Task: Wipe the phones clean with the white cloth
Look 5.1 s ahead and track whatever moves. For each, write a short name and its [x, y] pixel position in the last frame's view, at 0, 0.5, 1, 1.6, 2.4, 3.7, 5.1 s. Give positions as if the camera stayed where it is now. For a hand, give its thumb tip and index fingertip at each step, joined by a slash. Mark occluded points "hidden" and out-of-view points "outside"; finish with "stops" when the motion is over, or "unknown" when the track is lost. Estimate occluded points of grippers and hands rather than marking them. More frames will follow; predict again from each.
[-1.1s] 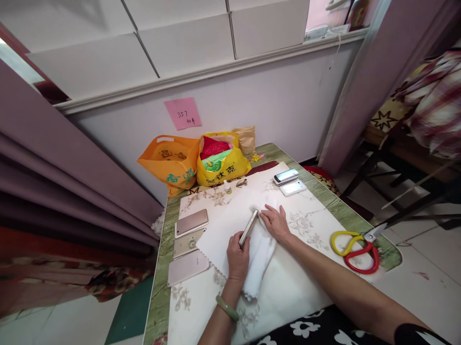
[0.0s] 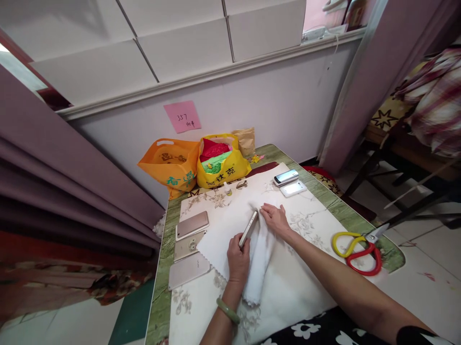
gold smartphone: [249, 228] [243, 241] [242, 244] [247, 234] [249, 229] [246, 230] [252, 226]
left hand: [247, 241]/[245, 236] [246, 243]/[246, 238] [246, 243]/[246, 238] [247, 241]/[246, 236] [247, 241]/[245, 236] [245, 241]/[242, 238] [252, 232]/[251, 222]
right hand: [261, 212]/[260, 219] [249, 245]/[239, 243] [252, 246]/[240, 244] [258, 225]/[251, 222] [265, 215]/[261, 218] [269, 215]/[266, 214] [266, 216]/[259, 212]

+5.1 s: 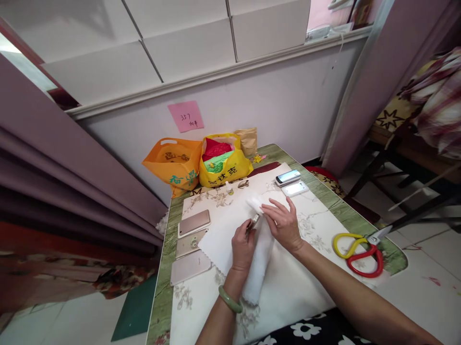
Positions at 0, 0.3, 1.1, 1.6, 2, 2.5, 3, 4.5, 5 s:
gold smartphone: [252, 224] [246, 220] [253, 229] [245, 240] [245, 239] [245, 238] [251, 233] stops
white cloth: [248, 244] [255, 240] [257, 246] [253, 256] [253, 257] [254, 257] [255, 257] [256, 261] [258, 253]
left hand: [252, 230]/[252, 220] [247, 226]/[247, 223] [252, 245]/[246, 226] [251, 246]/[242, 231] [252, 246]/[241, 229] [252, 246]/[244, 231] stops
right hand: [267, 215]/[259, 211] [286, 212]/[283, 212] [293, 207]/[291, 205] [255, 241]/[249, 239] [251, 230]/[250, 225] [253, 231]/[253, 232] [261, 221]/[260, 219] [276, 291]/[266, 278] [277, 224]/[280, 220]

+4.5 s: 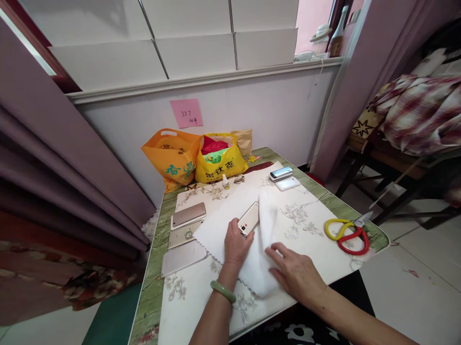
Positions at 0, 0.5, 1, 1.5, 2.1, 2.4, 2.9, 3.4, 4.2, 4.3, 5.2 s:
right hand: [274, 268]/[264, 258] [273, 210]/[276, 208] [255, 209]/[255, 209] [251, 222]/[250, 221] [260, 202]/[260, 205] [255, 207]/[253, 210] [260, 203]/[258, 206] [263, 200]/[261, 202] [251, 218]/[250, 218] [254, 213]/[254, 211] [249, 229]/[245, 222]

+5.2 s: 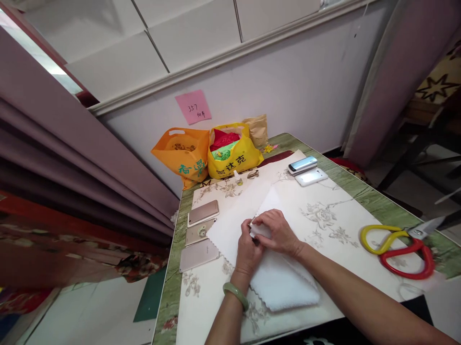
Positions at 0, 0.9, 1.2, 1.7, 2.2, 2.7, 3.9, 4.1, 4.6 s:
gold smartphone: [254, 226] [259, 217] [257, 218] [255, 219] [263, 218] stops
left hand: [261, 238]/[252, 221] [262, 231]/[254, 223] [259, 229]/[253, 224] [259, 231]/[253, 226] [264, 236]/[253, 219] stops
right hand: [259, 234]/[255, 226] [261, 218]/[262, 218] [262, 218]/[260, 217] [255, 232]/[255, 231] [285, 195]/[285, 192] [276, 207]/[276, 207] [284, 203]/[283, 208] [292, 197]/[290, 200] [284, 199]/[282, 199]

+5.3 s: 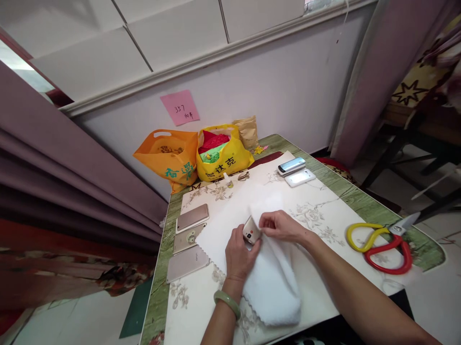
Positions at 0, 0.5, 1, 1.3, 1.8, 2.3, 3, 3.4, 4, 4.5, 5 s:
gold smartphone: [251, 229] [248, 238] [251, 232] [251, 226] [251, 225] [255, 221] [255, 222] [250, 233] [250, 237] [249, 237] [255, 223]
left hand: [257, 240]/[247, 227] [255, 241]/[249, 231] [255, 240]/[247, 226] [252, 239]/[246, 226] [252, 241]/[245, 226] [248, 244]/[245, 225] [250, 241]/[245, 224] [249, 244]/[244, 224] [249, 243]/[242, 225] [253, 243]/[243, 226] [254, 242]/[243, 225]
right hand: [265, 230]/[262, 231] [250, 230]/[249, 227] [256, 219]/[258, 219] [263, 211]/[259, 208] [263, 209]/[260, 207] [272, 207]/[272, 213] [271, 207]/[270, 212] [252, 223]/[248, 222] [251, 229]/[246, 228] [251, 229]/[246, 229] [270, 204]/[267, 203]

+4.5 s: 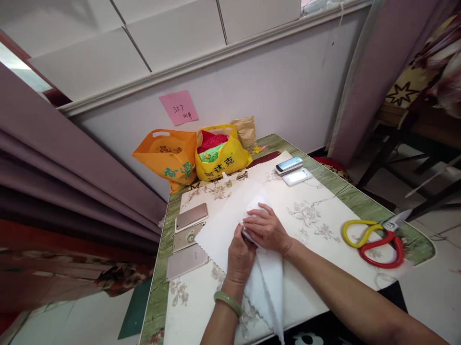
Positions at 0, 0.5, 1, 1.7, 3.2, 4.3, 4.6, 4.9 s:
gold smartphone: [248, 235] [253, 221] [250, 221] [251, 220] [250, 224] [254, 218] stops
white cloth: [258, 253] [258, 249] [257, 247] [256, 245] [255, 246] [258, 241] [263, 237] [269, 239]
left hand: [252, 241]/[241, 224] [252, 240]/[242, 223] [252, 236]/[241, 224] [254, 234]/[242, 225] [261, 238]/[243, 224] [252, 234]/[243, 222] stops
right hand: [250, 227]/[244, 227] [268, 202]/[265, 202] [265, 207]/[262, 208] [272, 200]/[272, 199] [263, 210]/[258, 206] [278, 215]/[274, 217] [303, 220]/[295, 216] [322, 219]/[317, 215]

